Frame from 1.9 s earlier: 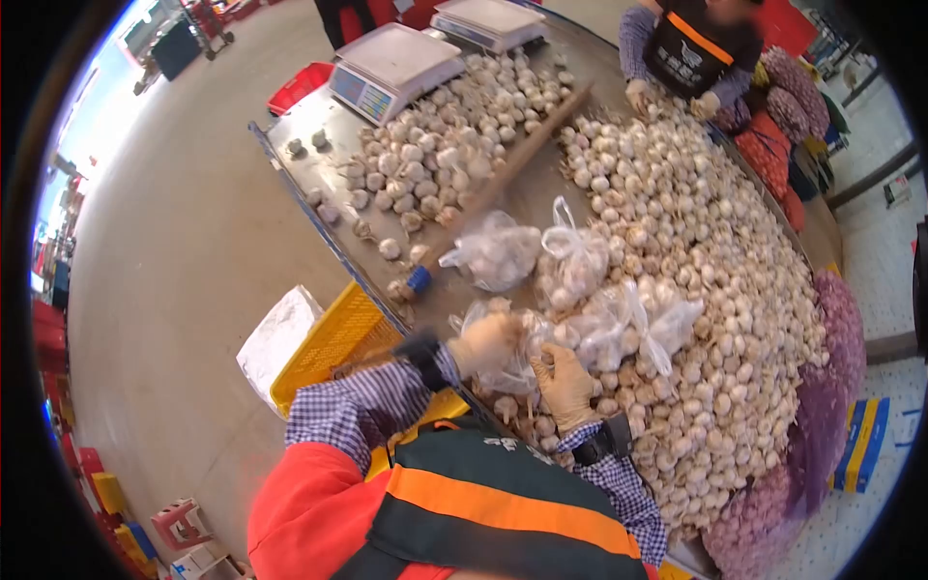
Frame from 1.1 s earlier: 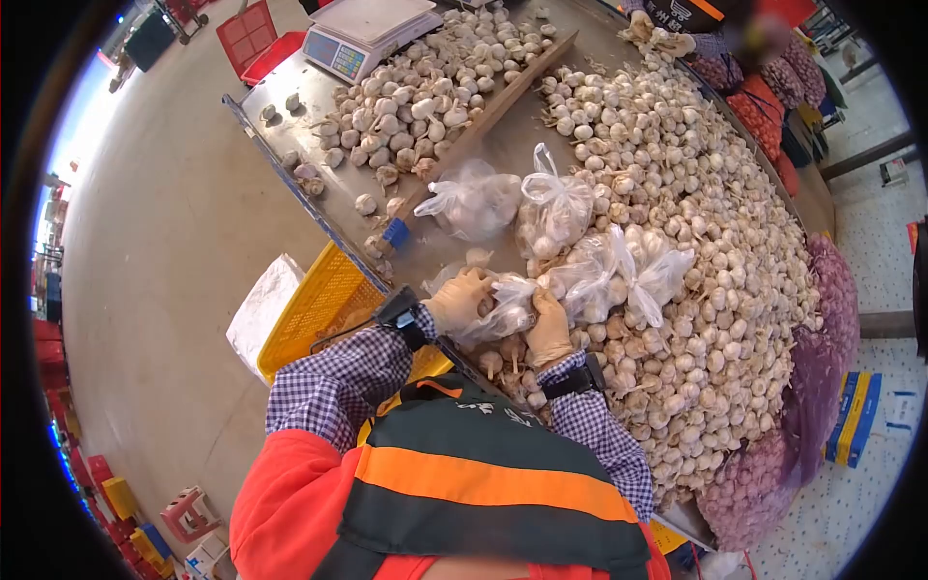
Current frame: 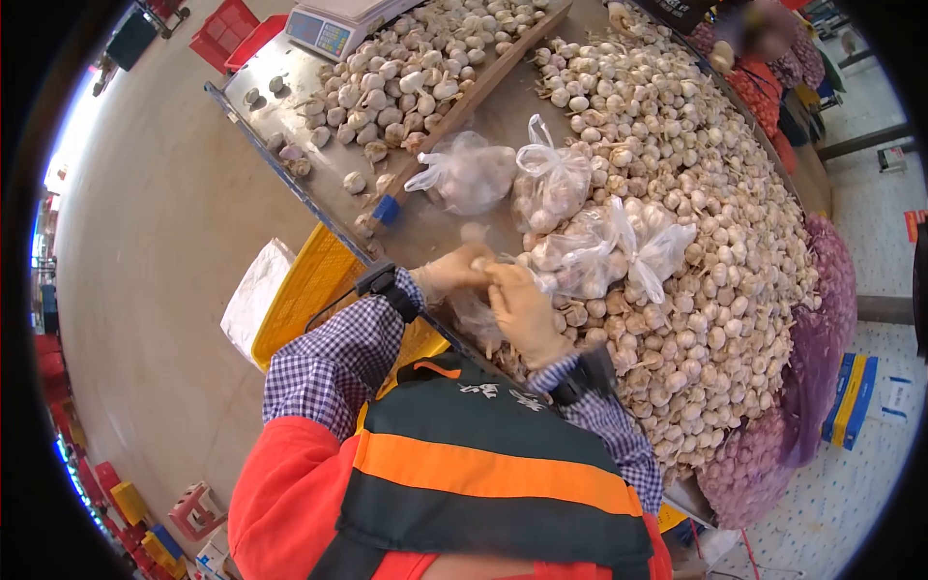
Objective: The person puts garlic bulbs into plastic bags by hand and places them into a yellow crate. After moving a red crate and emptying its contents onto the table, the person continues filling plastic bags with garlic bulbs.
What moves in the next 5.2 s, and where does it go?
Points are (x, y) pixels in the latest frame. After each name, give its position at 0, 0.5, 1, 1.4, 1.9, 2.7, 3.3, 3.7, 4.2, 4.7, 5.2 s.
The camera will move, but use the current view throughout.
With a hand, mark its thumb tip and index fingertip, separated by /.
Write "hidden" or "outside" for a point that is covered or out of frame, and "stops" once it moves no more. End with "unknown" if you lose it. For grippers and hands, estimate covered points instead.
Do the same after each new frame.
translucent plastic bag of garlic: (486, 307) (481, 299) (481, 280) (517, 279) (522, 277) (507, 265) (508, 278) (502, 280) (477, 325) stops
translucent plastic bag of garlic: (468, 174) (468, 174) (468, 174) (468, 174) (468, 174) (468, 174) (468, 174) (468, 174) (475, 179) (489, 213) (492, 238)
garlic bulb: hidden hidden (502, 292) (559, 281) (570, 277) hidden hidden hidden hidden hidden hidden
handful of garlic bulbs: hidden hidden hidden hidden (503, 256) (379, 134) hidden hidden hidden hidden hidden
left hand: (495, 292)/(496, 273) (456, 233)/(484, 243) (403, 127)/(425, 130) (517, 276)/(521, 264) (505, 241)/(523, 242) (346, 118)/(390, 117) (486, 301)/(492, 287) (499, 295)/(513, 278) (498, 146)/(492, 131) (494, 196)/(495, 191) (513, 266)/(504, 251)
right hand: (494, 292)/(491, 267) (504, 315)/(503, 279) (503, 307)/(506, 280) (545, 291)/(563, 272) (564, 294)/(570, 266) (520, 294)/(520, 276) (518, 320)/(528, 286) (517, 317)/(524, 283) (498, 202)/(502, 191) (507, 225)/(511, 225) (523, 244)/(512, 251)

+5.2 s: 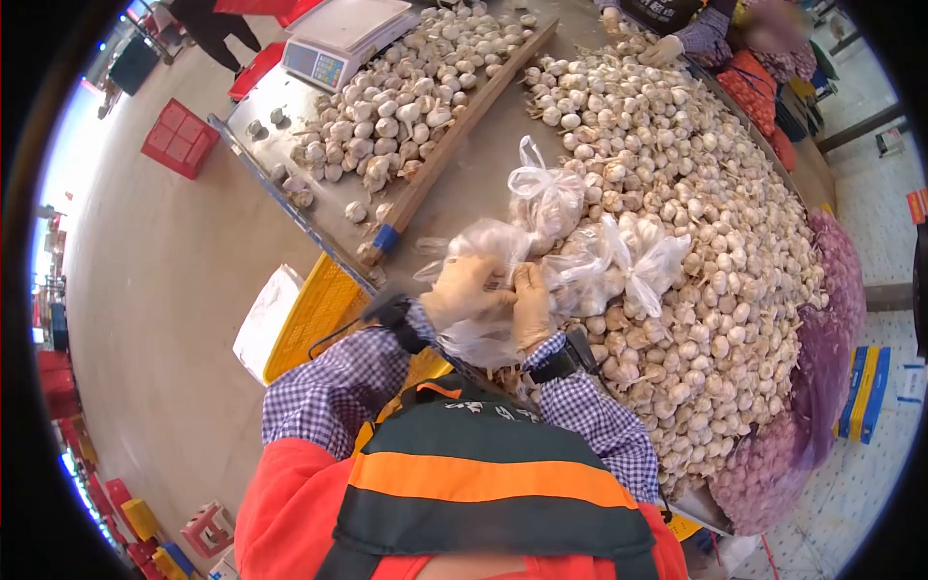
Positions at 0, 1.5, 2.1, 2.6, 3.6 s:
translucent plastic bag of garlic: (490, 261) (468, 280) (472, 282) (462, 277) (464, 281)
handful of garlic bulbs: hidden (454, 289) (462, 292) (404, 232) hidden
left hand: (507, 288)/(499, 274) (454, 304)/(465, 277) (464, 303)/(461, 292) (375, 216)/(420, 206) (378, 128)/(398, 123)
right hand: (517, 266)/(507, 273) (490, 307)/(492, 294) (480, 299)/(482, 283) (480, 298)/(487, 276) (475, 325)/(471, 312)

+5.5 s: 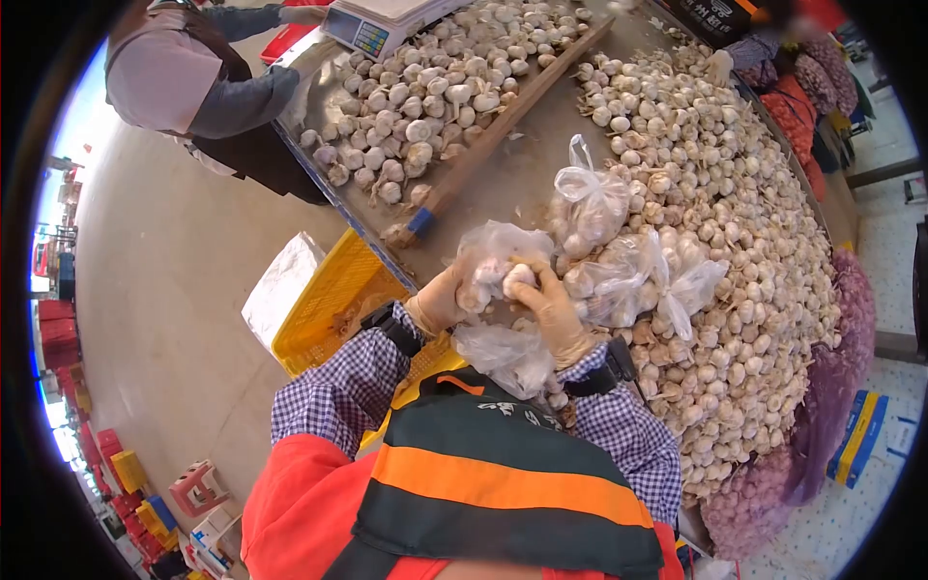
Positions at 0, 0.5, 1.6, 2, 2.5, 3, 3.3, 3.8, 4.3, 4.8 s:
translucent plastic bag of garlic: (502, 264) (490, 272) (479, 282) (479, 282) (494, 271) (509, 277) (499, 278) (484, 281) (484, 281) (518, 300)
garlic bulb: (519, 281) (514, 325) (529, 279) hidden hidden hidden hidden hidden hidden hidden
handful of garlic bulbs: (483, 283) hidden (428, 234) hidden hidden hidden hidden hidden hidden hidden
handful of garlic bulbs: hidden hidden hidden hidden hidden (492, 257) (470, 238) (445, 262) (430, 216) hidden
garlic bulb: hidden hidden hidden hidden hidden hidden (538, 293) (538, 288) (484, 202) hidden
left hand: (480, 275)/(498, 256) (457, 288)/(462, 272) (418, 222)/(447, 204) (421, 175)/(429, 163) (490, 267)/(504, 251) (492, 275)/(500, 246) (474, 244)/(480, 222) (449, 271)/(460, 246) (441, 213)/(454, 193) (515, 290)/(527, 256)
right hand: (518, 285)/(516, 266) (509, 338)/(511, 315) (532, 276)/(522, 266) (486, 226)/(484, 221) (525, 293)/(526, 269) (533, 296)/(535, 274) (530, 305)/(538, 279) (539, 283)/(535, 264) (509, 199)/(493, 188) (512, 340)/(513, 329)

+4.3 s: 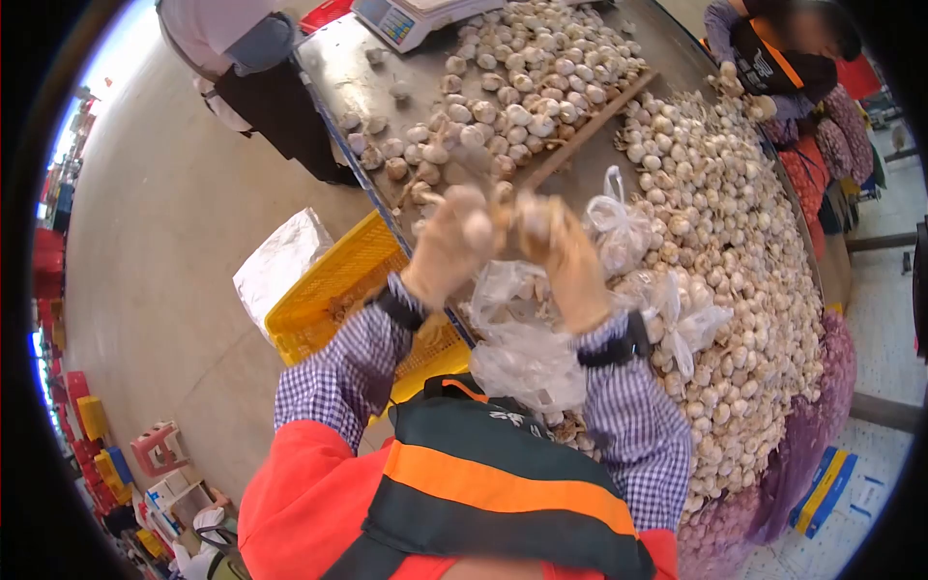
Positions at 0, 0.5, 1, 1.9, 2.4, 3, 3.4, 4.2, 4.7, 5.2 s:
translucent plastic bag of garlic: (528, 367) (528, 367) (528, 367) (539, 383) (548, 397) (522, 377) (486, 359) hidden hidden hidden
translucent plastic bag of garlic: (512, 294) (540, 316) (532, 310) (592, 334) (592, 328) (533, 346) (501, 359) hidden hidden hidden
translucent plastic bag of garlic: (641, 302) (641, 302) (641, 302) (641, 302) (641, 302) (641, 302) (641, 302) (584, 320) (527, 314) (531, 309)
left hand: (484, 220)/(501, 202) (534, 306)/(550, 275) (540, 291)/(547, 276) (578, 313)/(603, 276) (569, 339)/(579, 301) (567, 339)/(593, 263) (458, 356)/(490, 334) (566, 350)/(583, 279) (532, 279)/(522, 260) (555, 336)/(544, 317)
right hand: (558, 220)/(541, 205) (523, 354)/(525, 343) (536, 350)/(541, 334) (587, 337)/(583, 316) (574, 345)/(570, 326) (534, 398)/(545, 367) (563, 371)/(576, 352) (629, 304)/(622, 294) (535, 316)/(546, 314) (557, 303)/(552, 312)

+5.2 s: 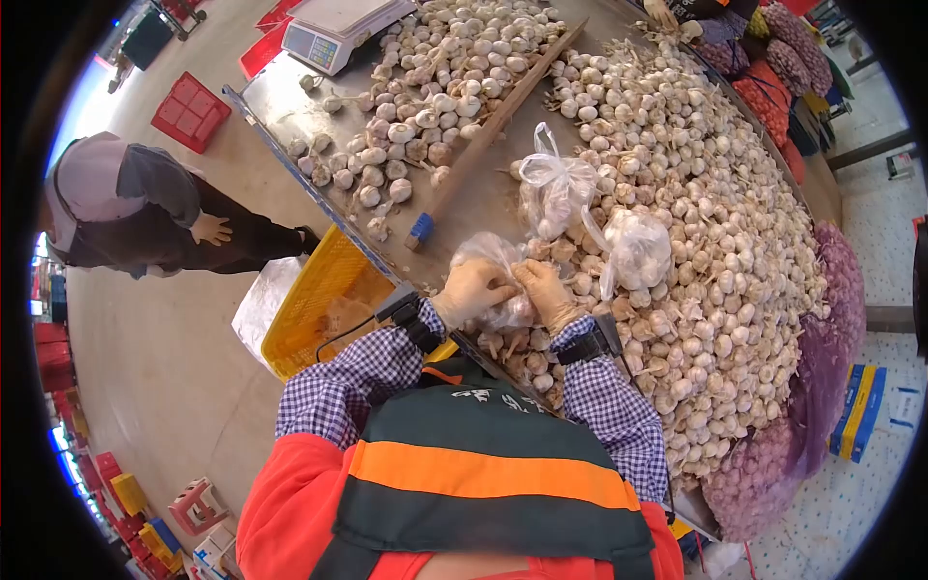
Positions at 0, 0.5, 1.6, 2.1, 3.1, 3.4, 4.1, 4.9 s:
garlic bulb: hidden hidden hidden hidden (551, 275) (572, 273) hidden hidden
handful of garlic bulbs: hidden hidden hidden hidden hidden (501, 256) (417, 128) hidden
left hand: (516, 296)/(503, 281) (493, 272)/(494, 263) (479, 275)/(491, 259) (494, 274)/(513, 249) (504, 279)/(509, 262) (496, 242)/(512, 244) (402, 139)/(439, 140) (492, 224)/(490, 195)
right hand: (513, 264)/(513, 276) (502, 278)/(509, 282) (518, 286)/(518, 261) (532, 304)/(534, 274) (541, 292)/(553, 260) (555, 289)/(571, 259) (509, 268)/(518, 241) (536, 253)/(541, 239)

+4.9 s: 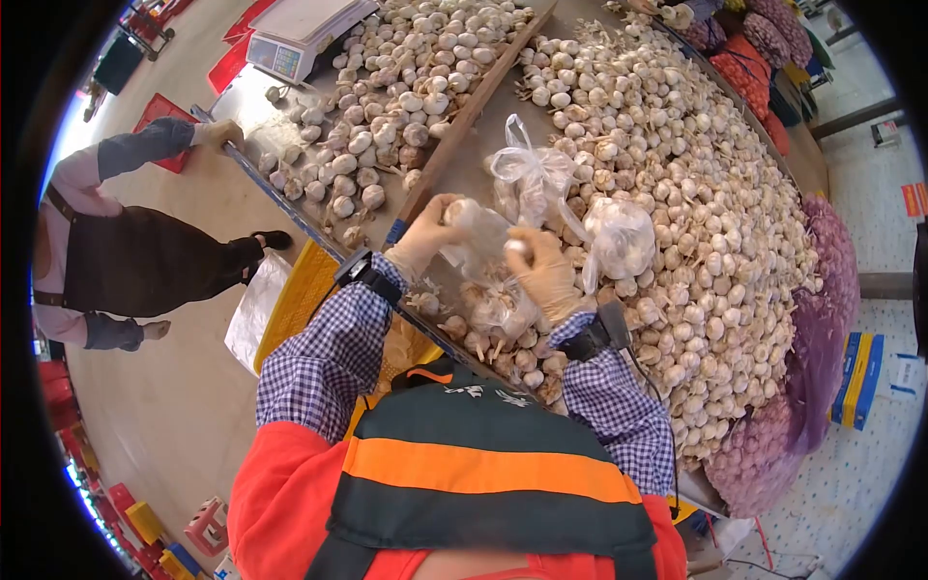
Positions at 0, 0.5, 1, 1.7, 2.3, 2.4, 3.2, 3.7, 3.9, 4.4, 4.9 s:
translucent plastic bag of garlic: (490, 273) (484, 266) (492, 272) (488, 275) (480, 284) (474, 287) (472, 277) (467, 316) (443, 311) (460, 333) hidden
garlic bulb: (516, 252) (495, 205) (469, 149) hidden hidden hidden hidden hidden hidden hidden hidden
handful of garlic bulbs: hidden hidden hidden hidden hidden hidden (482, 291) (444, 259) (410, 189) hidden hidden
left hand: (467, 225)/(463, 195) (476, 291)/(475, 276) (473, 302)/(475, 276) (476, 308)/(483, 295) (498, 295)/(498, 291) (506, 308)/(498, 297) (466, 255)/(499, 273) (401, 226)/(460, 235) (351, 183)/(401, 166) (452, 333)/(474, 289) (336, 317)/(333, 312)
right hand: (514, 252)/(519, 237) (508, 278)/(512, 266) (470, 132)/(459, 144) (516, 324)/(511, 306) (518, 333)/(525, 295) (520, 334)/(522, 298) (514, 321)/(511, 288) (510, 310)/(491, 281) (498, 311)/(475, 282) (496, 293)/(489, 273) (486, 323)/(482, 304)

